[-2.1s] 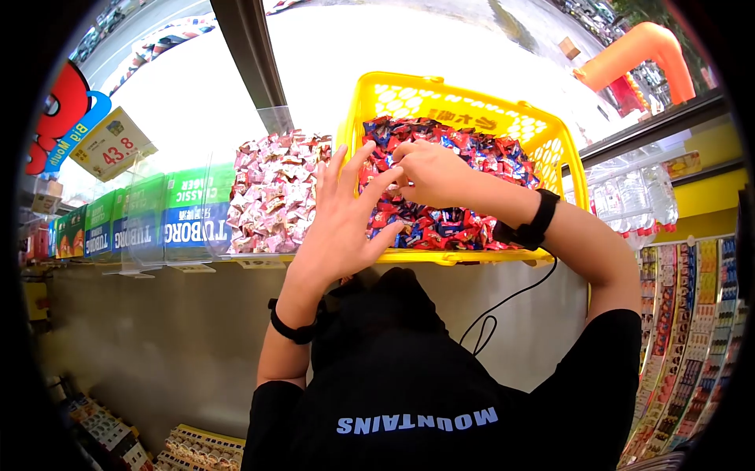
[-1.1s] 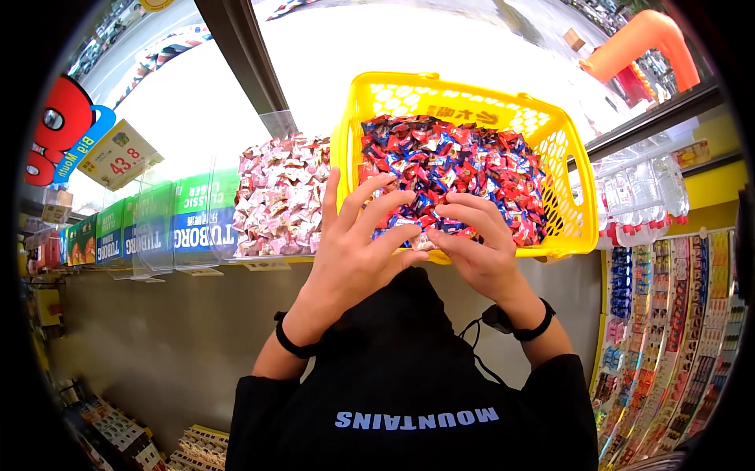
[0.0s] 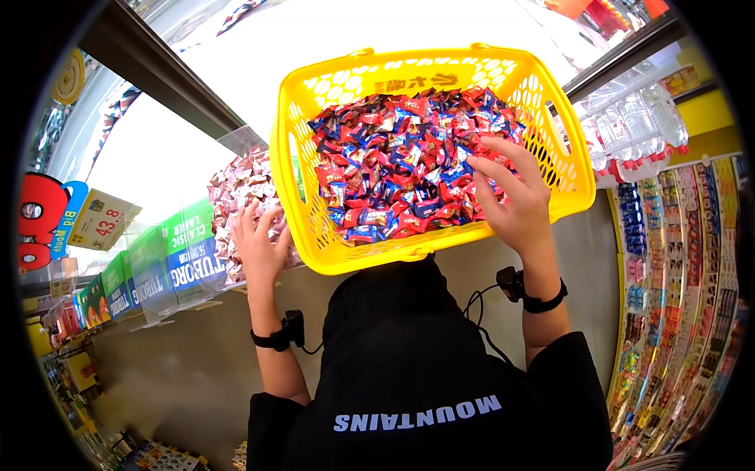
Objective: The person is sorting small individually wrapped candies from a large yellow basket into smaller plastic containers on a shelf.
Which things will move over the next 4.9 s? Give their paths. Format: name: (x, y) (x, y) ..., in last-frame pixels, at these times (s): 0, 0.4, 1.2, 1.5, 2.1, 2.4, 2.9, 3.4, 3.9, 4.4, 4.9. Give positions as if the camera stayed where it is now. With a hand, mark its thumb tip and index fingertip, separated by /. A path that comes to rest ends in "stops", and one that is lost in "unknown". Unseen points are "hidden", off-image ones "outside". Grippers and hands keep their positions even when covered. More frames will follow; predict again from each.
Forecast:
left hand: (284, 227)/(275, 211) (294, 229)/(281, 202) (296, 226)/(280, 200) (296, 226)/(280, 201) (296, 227)/(280, 202) (296, 226)/(281, 202) (296, 225)/(281, 201) (294, 226)/(281, 200) (294, 227)/(280, 201) (248, 202)/(225, 161) (547, 68)/(572, 35)
right hand: (477, 177)/(474, 161) (470, 180)/(467, 164) (386, 232)/(361, 239) (404, 223)/(371, 220) (430, 165)/(387, 151) (435, 162)/(394, 153) (444, 162)/(415, 133) (424, 216)/(379, 212) (472, 169)/(440, 136) (550, 173)/(549, 142) (584, 159)/(593, 135)

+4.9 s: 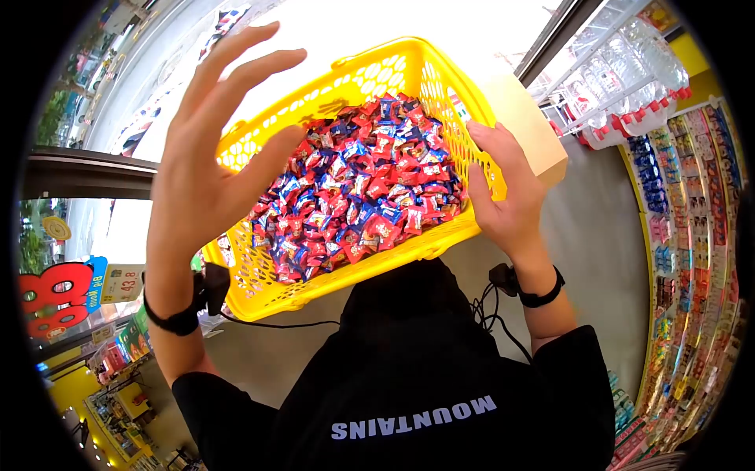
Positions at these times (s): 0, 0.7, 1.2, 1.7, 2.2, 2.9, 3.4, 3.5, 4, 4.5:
left hand: (284, 130)/(296, 57) (387, 233)/(386, 208) (357, 244)/(365, 214) (352, 248)/(366, 218) (318, 247)/(339, 221) (400, 152)/(419, 111) (405, 175)/(411, 132) (399, 194)/(409, 152) (396, 242)/(410, 204) (376, 185)/(373, 142)
right hand: (473, 165)/(467, 134) (464, 169)/(465, 126) (463, 167)/(466, 127) (464, 162)/(466, 126) (464, 162)/(463, 126) (463, 161)/(468, 121) stops

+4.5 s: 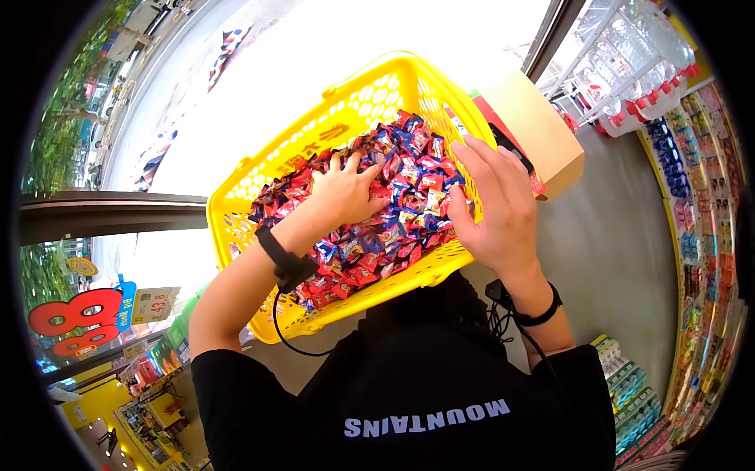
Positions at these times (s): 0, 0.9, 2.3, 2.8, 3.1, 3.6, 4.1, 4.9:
pink wrapped candy: hidden hidden (322, 299) (291, 303) (292, 303) (293, 302) (252, 299) hidden
left hand: (384, 207)/(378, 163) (373, 179)/(374, 166) (328, 306)/(322, 289) (289, 310)/(284, 302) (289, 308)/(284, 302) (291, 306)/(281, 301) (254, 305)/(247, 307) (236, 317)/(226, 309)
right hand: (460, 185)/(456, 144) (458, 186)/(454, 146) (324, 301)/(318, 290) (300, 307)/(291, 301) (300, 305)/(289, 296) (300, 302)/(293, 296) (301, 293)/(285, 283) (301, 289)/(288, 278)

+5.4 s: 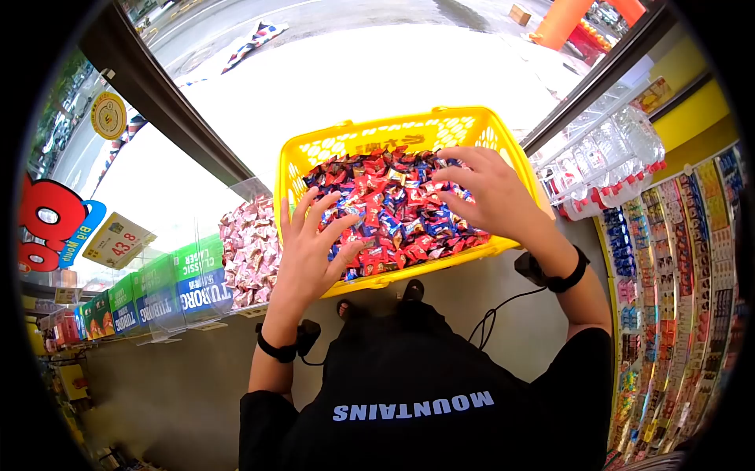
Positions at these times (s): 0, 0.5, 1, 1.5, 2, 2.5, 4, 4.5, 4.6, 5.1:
left hand: (357, 243)/(353, 220) (358, 243)/(353, 223) (359, 242)/(354, 220) (367, 250)/(360, 223) (375, 253)/(373, 244) (380, 258)/(379, 245) (252, 242)/(236, 223) (421, 143)/(429, 121) (454, 141)/(461, 127) (440, 176)/(440, 175)
right hand: (442, 197)/(442, 182) (434, 172)/(435, 169) (436, 172)/(437, 168) (412, 240)/(417, 229) (388, 253)/(389, 240) (390, 255)/(398, 245) (393, 241)/(396, 229) (428, 236)/(431, 225) (467, 217)/(472, 207) (511, 202)/(515, 192)

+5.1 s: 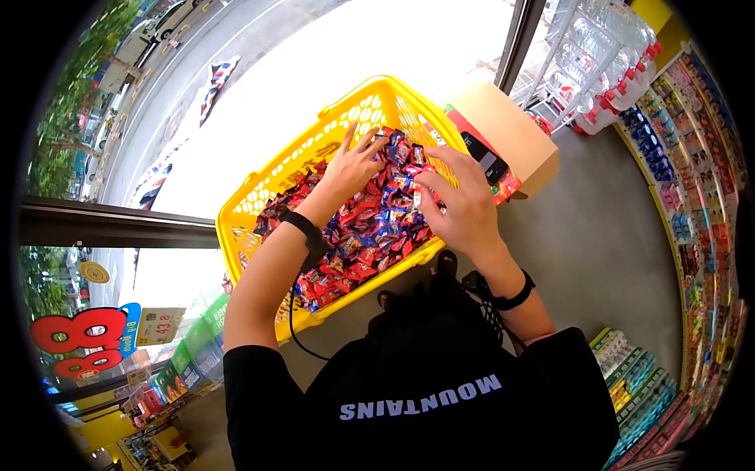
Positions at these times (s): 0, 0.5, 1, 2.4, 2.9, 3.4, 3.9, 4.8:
left hand: (375, 171)/(376, 170) (372, 173)/(366, 167) (340, 265)/(339, 247) (261, 317)/(247, 315) (253, 339)/(244, 338) (237, 331)/(222, 324) (279, 294)/(262, 278) (277, 294)/(257, 273)
right hand: (425, 190)/(422, 178) (427, 188)/(426, 178) (347, 268)/(341, 255) (299, 299)/(275, 294) (296, 296)/(277, 291) (298, 296)/(279, 291) (318, 284)/(293, 272) (334, 248)/(285, 250)

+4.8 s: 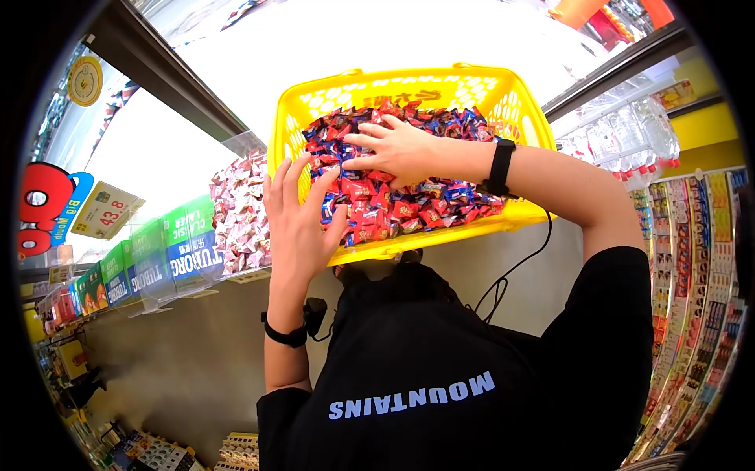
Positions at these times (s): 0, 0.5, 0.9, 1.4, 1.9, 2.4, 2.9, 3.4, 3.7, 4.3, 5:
pink wrapped candy: hidden hidden (418, 189) (404, 221) (379, 230) hidden hidden hidden hidden hidden hidden
left hand: (337, 207)/(333, 172) (338, 206)/(335, 173) (338, 205)/(335, 175) (380, 240)/(379, 201) (367, 236)/(369, 222) (242, 228)/(234, 227) (261, 211)/(245, 191) (333, 218)/(344, 176) (379, 144)/(412, 102) (503, 168)/(517, 147) (446, 196)/(452, 177)
right hand: (395, 187)/(341, 166) (462, 226)/(453, 216) (436, 197)/(439, 190) (422, 220)/(427, 210) (398, 232)/(406, 222) (400, 227)/(400, 205) (394, 227)/(394, 207) (436, 224)/(429, 196) (529, 189)/(535, 171) (537, 187)/(547, 162) (538, 185)/(547, 163)

